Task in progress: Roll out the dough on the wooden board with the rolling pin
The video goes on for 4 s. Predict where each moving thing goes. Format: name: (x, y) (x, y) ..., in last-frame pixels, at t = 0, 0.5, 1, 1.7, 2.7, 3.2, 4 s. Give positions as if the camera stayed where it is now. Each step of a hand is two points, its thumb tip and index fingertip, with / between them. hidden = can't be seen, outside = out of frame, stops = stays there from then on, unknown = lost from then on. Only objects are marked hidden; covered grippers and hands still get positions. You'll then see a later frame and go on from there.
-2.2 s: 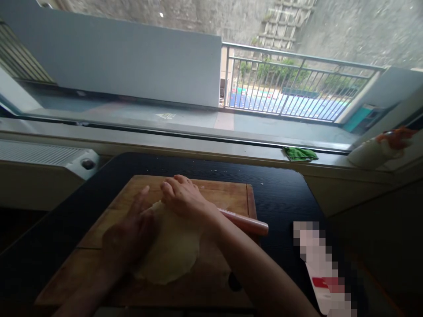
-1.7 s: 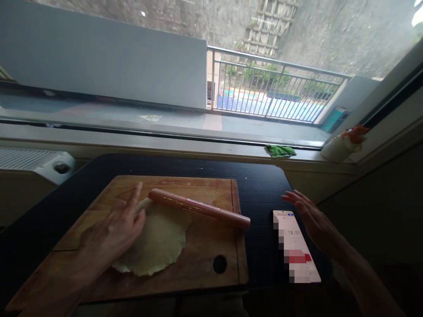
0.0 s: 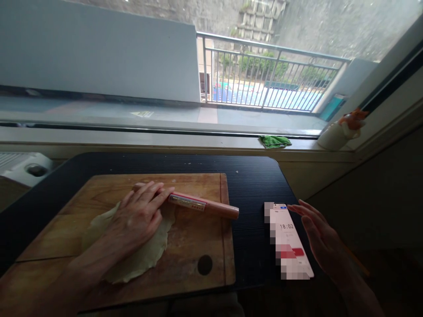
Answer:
flattened round of dough: (137, 250) (137, 250) (136, 240) (138, 242) (129, 238) (126, 241) (129, 234)
wooden rolling pin: (186, 202) (186, 201) (190, 211) (200, 206) (195, 209) (191, 215) (192, 207)
left hand: (159, 208)/(173, 188) (159, 208)/(171, 188) (107, 213)/(105, 199) (121, 205)/(128, 203) (97, 227)/(89, 199) (91, 230)/(89, 201) (111, 201)/(112, 182)
right hand: (304, 220)/(293, 208) (243, 225)/(235, 212) (133, 210)/(136, 206) (141, 184)/(156, 187) (133, 181)/(146, 173) (127, 180)/(139, 172) (139, 183)/(155, 188)

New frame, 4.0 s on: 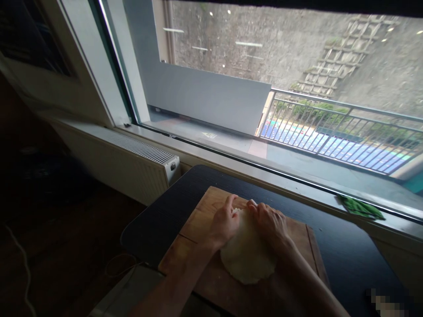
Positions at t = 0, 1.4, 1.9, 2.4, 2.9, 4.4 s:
flattened round of dough: (247, 247) (245, 247) (241, 248) (238, 260) (242, 252) (247, 250)
wooden rolling pin: (290, 246) (284, 237) (293, 248) (283, 253) (284, 243) (298, 244)
left hand: (237, 212)/(237, 197) (224, 232)/(223, 209) (227, 219)/(226, 201) (222, 231)/(221, 209) (221, 232)/(220, 210) (230, 236)/(228, 208)
right hand: (254, 205)/(257, 212) (246, 198)/(248, 201) (250, 211)/(255, 220) (238, 206)/(238, 201) (241, 201)/(245, 201) (253, 204)/(256, 208)

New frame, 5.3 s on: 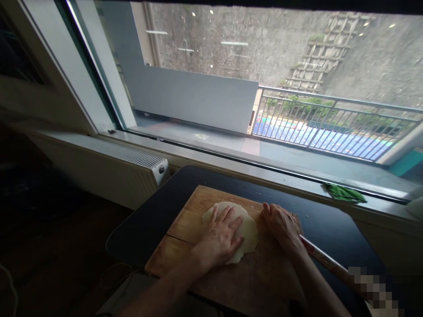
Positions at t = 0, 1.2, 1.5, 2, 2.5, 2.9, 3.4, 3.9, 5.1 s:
flattened round of dough: (231, 232) (232, 248) (232, 250) (239, 256) (235, 254) (232, 256) (234, 250) (240, 252) (235, 251)
wooden rolling pin: (311, 248) (284, 244) (285, 247) (285, 236) (284, 243) (288, 252) (280, 230) (290, 235) (276, 230)
left hand: (243, 236)/(245, 218) (221, 223)/(220, 216) (221, 218)/(221, 213) (239, 217)/(229, 211) (224, 216)/(225, 204) (223, 215)/(225, 204) (223, 215)/(225, 205) (233, 217)/(233, 205) (220, 228)/(224, 211)
right hand: (266, 205)/(270, 216) (243, 206)/(243, 199) (244, 203)/(243, 195) (245, 202)/(246, 203) (238, 205)/(240, 209) (236, 213)/(239, 221) (240, 203)/(242, 199) (248, 196)/(250, 201) (241, 198)/(244, 194)

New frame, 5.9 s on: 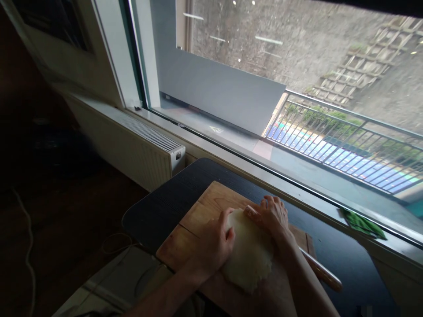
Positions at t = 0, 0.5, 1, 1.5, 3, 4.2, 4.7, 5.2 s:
flattened round of dough: (248, 250) (243, 257) (246, 252) (247, 251) (241, 257) (244, 260) (244, 260) (239, 256)
wooden rolling pin: (293, 245) (290, 264) (290, 252) (291, 246) (286, 259) (284, 257) (281, 263) (285, 259)
left hand: (230, 230)/(234, 211) (231, 231)/(235, 212) (231, 231)/(235, 212) (233, 226)/(235, 206) (221, 237)/(224, 212) (278, 233)/(269, 210) (276, 237)/(267, 211) (233, 207)/(233, 206)
right hand: (257, 206)/(261, 205) (253, 215)/(253, 208) (253, 209)/(255, 205) (260, 201)/(260, 208) (261, 234)/(258, 230) (301, 281)/(285, 259) (299, 294)/(286, 261) (301, 287)/(294, 272)

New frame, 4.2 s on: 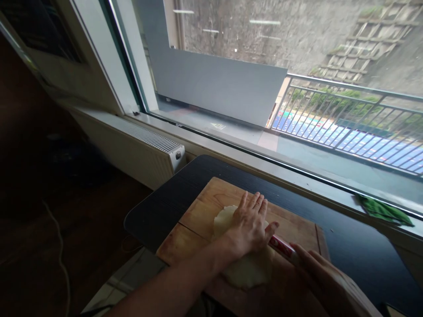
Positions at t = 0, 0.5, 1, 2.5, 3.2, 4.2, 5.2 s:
flattened round of dough: (246, 255) (246, 255) (240, 251) (231, 256) (239, 251) (249, 251) (247, 249)
wooden rolling pin: (288, 251) (284, 257) (290, 252) (285, 256) (303, 248) (300, 248) (299, 239)
left hand: (280, 225)/(269, 202) (278, 230)/(267, 204) (230, 202)/(232, 201) (223, 218)/(222, 198) (237, 218)/(236, 194) (233, 228)/(230, 202) (235, 214)/(232, 195)
right hand: (306, 275)/(289, 253) (305, 289)/(290, 255) (309, 280)/(300, 265) (243, 211)/(247, 198) (258, 202)/(262, 209) (256, 200)/(255, 192) (258, 193)/(258, 197)

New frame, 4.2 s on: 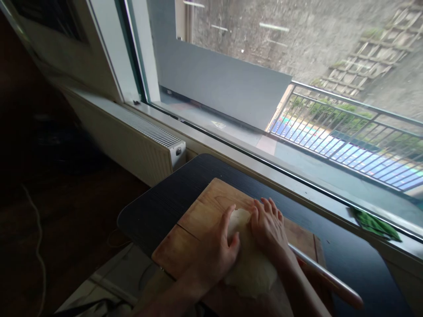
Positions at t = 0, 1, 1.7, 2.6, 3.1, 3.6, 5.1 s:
flattened round of dough: (250, 255) (248, 253) (246, 261) (246, 258) (247, 259) (246, 267) (246, 267)
wooden rolling pin: (301, 255) (300, 246) (299, 261) (294, 253) (299, 257) (302, 274) (303, 268)
left hand: (235, 231)/(235, 204) (238, 216)/(236, 196) (232, 230)/(233, 207) (231, 231)/(232, 207) (238, 220)/(234, 199) (229, 234)/(231, 209) (246, 222)/(247, 203)
right hand: (259, 203)/(257, 195) (261, 196)/(260, 200) (256, 207)/(255, 198) (253, 206)/(256, 197) (263, 204)/(266, 212) (258, 218)/(260, 219) (263, 216)/(265, 225)

